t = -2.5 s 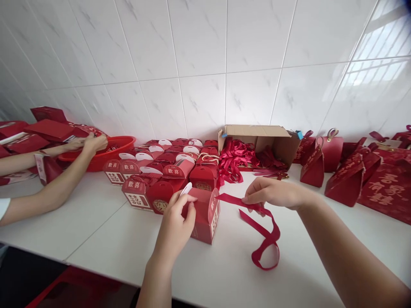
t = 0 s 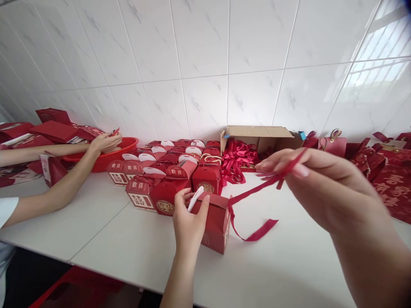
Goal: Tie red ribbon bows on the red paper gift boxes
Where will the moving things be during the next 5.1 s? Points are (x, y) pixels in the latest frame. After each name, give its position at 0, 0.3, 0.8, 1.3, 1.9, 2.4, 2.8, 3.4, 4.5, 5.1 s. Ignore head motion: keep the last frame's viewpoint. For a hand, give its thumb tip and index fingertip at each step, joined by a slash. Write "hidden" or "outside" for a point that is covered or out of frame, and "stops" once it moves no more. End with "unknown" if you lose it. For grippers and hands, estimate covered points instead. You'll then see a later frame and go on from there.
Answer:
red paper gift box with rounded flaps: (214, 223) (216, 225) (222, 230) (223, 231) (224, 231) (230, 235) (231, 239) (228, 241) (229, 249) (229, 250)
red satin ribbon: (241, 198) (252, 214) (242, 217) (243, 218) (240, 217) (244, 220) (247, 224) (236, 218) (237, 222) (235, 224)
left hand: (207, 196)/(192, 190) (209, 200)/(198, 192) (217, 201)/(206, 194) (219, 201)/(210, 197) (217, 199)/(210, 197) (228, 208)/(218, 198) (215, 206)/(214, 219) (199, 198)/(196, 197) (206, 227)/(195, 241) (196, 228)/(178, 241)
right hand: (293, 167)/(285, 174) (276, 158)/(278, 173) (223, 201)/(232, 213) (221, 198)/(224, 208) (221, 199)/(230, 213) (221, 201)/(225, 213) (220, 209)/(224, 220) (257, 227)/(251, 219) (261, 229)/(262, 239) (272, 226)/(271, 235)

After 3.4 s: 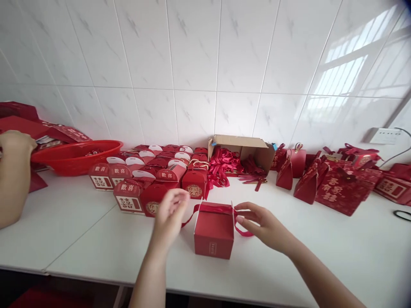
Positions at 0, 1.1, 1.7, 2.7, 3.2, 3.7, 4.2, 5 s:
red paper gift box with rounded flaps: (215, 231) (215, 239) (215, 239) (217, 246) stops
red satin ribbon: (222, 211) (222, 217) (220, 219) (212, 211) (213, 211) (215, 213) (219, 217) (223, 217)
left hand: (191, 195)/(188, 196) (196, 221)/(186, 235) (187, 223)/(170, 237) unknown
right hand: (237, 217)/(234, 212) (241, 223)/(242, 231) (250, 220)/(249, 227) (240, 219)/(229, 227) (249, 197)/(245, 194) (260, 183)/(255, 185) (240, 156)/(232, 165) (248, 149)/(245, 163)

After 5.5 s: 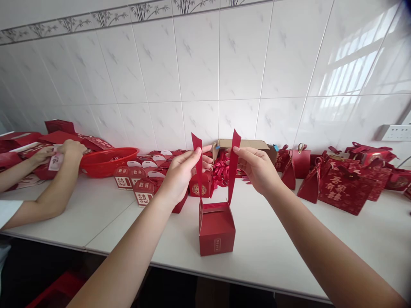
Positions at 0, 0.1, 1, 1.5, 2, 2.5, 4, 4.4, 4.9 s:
red satin ribbon: (216, 205) (215, 206) (212, 178) (216, 174) (215, 213) (214, 210) (216, 216) stops
left hand: (202, 148)/(211, 148) (206, 149)/(215, 160) (207, 171)/(211, 154) (200, 168)/(199, 145) (164, 221)/(172, 211) (209, 218)/(207, 207) (215, 218)/(207, 223) (213, 219)/(210, 221) (205, 212)/(195, 225)
right hand: (234, 148)/(232, 157) (230, 151)/(228, 155) (220, 173)/(212, 176) (235, 171)/(230, 175) (269, 221)/(273, 228) (223, 216)/(217, 206) (224, 219)/(239, 222) (226, 219)/(241, 224) (226, 216)/(242, 222)

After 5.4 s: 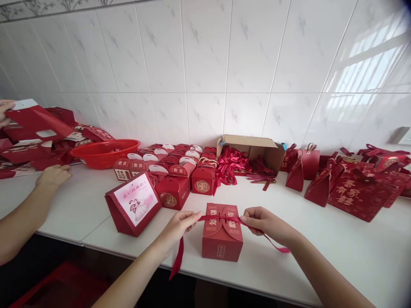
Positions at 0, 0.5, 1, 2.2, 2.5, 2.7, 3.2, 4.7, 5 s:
red satin ribbon: (222, 217) (220, 220) (224, 207) (222, 222) (221, 218) (222, 220) (222, 220) (219, 216) (219, 216)
left hand: (203, 213)/(189, 228) (183, 215)/(175, 225) (197, 155)/(205, 162) (185, 177)/(187, 182) (195, 210)/(188, 215) (215, 214)/(205, 217) (216, 216)/(200, 227) (208, 210)/(202, 205) (210, 216)/(203, 226)
right hand: (240, 218)/(251, 229) (268, 221)/(276, 236) (268, 160)/(247, 166) (289, 176)/(278, 200) (263, 208)/(262, 216) (236, 217)/(242, 226) (241, 223)/(249, 231) (223, 211)/(223, 218) (222, 211)/(220, 217)

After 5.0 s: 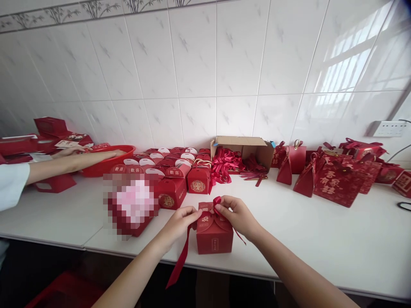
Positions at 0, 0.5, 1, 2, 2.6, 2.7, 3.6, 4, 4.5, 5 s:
red satin ribbon: (213, 210) (204, 211) (217, 198) (209, 208) (212, 208) (212, 208) (216, 217) (214, 214) (214, 218) (213, 223)
left hand: (205, 210)/(199, 221) (208, 201)/(201, 220) (218, 184)/(221, 182) (207, 209)/(204, 211) (209, 206)/(206, 203) (209, 207)/(205, 202) (209, 212)/(213, 213) (205, 210)/(211, 214) (208, 209)/(211, 216) (202, 206)/(207, 212)
right hand: (214, 205)/(213, 211) (213, 210)/(208, 212) (211, 206)/(218, 220) (212, 209)/(209, 208) (212, 208)/(217, 220) (211, 207)/(218, 220) (217, 207)/(215, 220) (223, 210)/(219, 204) (209, 207)/(216, 206) (226, 214)/(205, 224)

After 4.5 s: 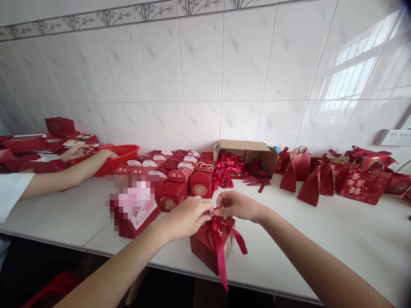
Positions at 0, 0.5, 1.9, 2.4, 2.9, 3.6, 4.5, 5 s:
red paper gift box with rounded flaps: (212, 243) (210, 241) (213, 232) (215, 231) (218, 232) (221, 233) (223, 235) (224, 236)
red satin ribbon: (216, 224) (215, 229) (222, 224) (220, 219) (219, 218) (221, 218) (222, 223) (221, 223)
left hand: (210, 214)/(213, 222) (205, 211)/(209, 218) (213, 213)/(205, 222) (217, 208)/(207, 218) (219, 215)/(206, 222) (220, 213)/(216, 219) (225, 225)/(220, 220) (219, 211)/(213, 225)
right hand: (211, 213)/(218, 212) (228, 221)/(206, 231) (233, 220)/(215, 233) (225, 211)/(222, 209) (226, 205)/(224, 206) (226, 211)/(228, 210) (233, 210)/(236, 211) (222, 225)/(223, 225)

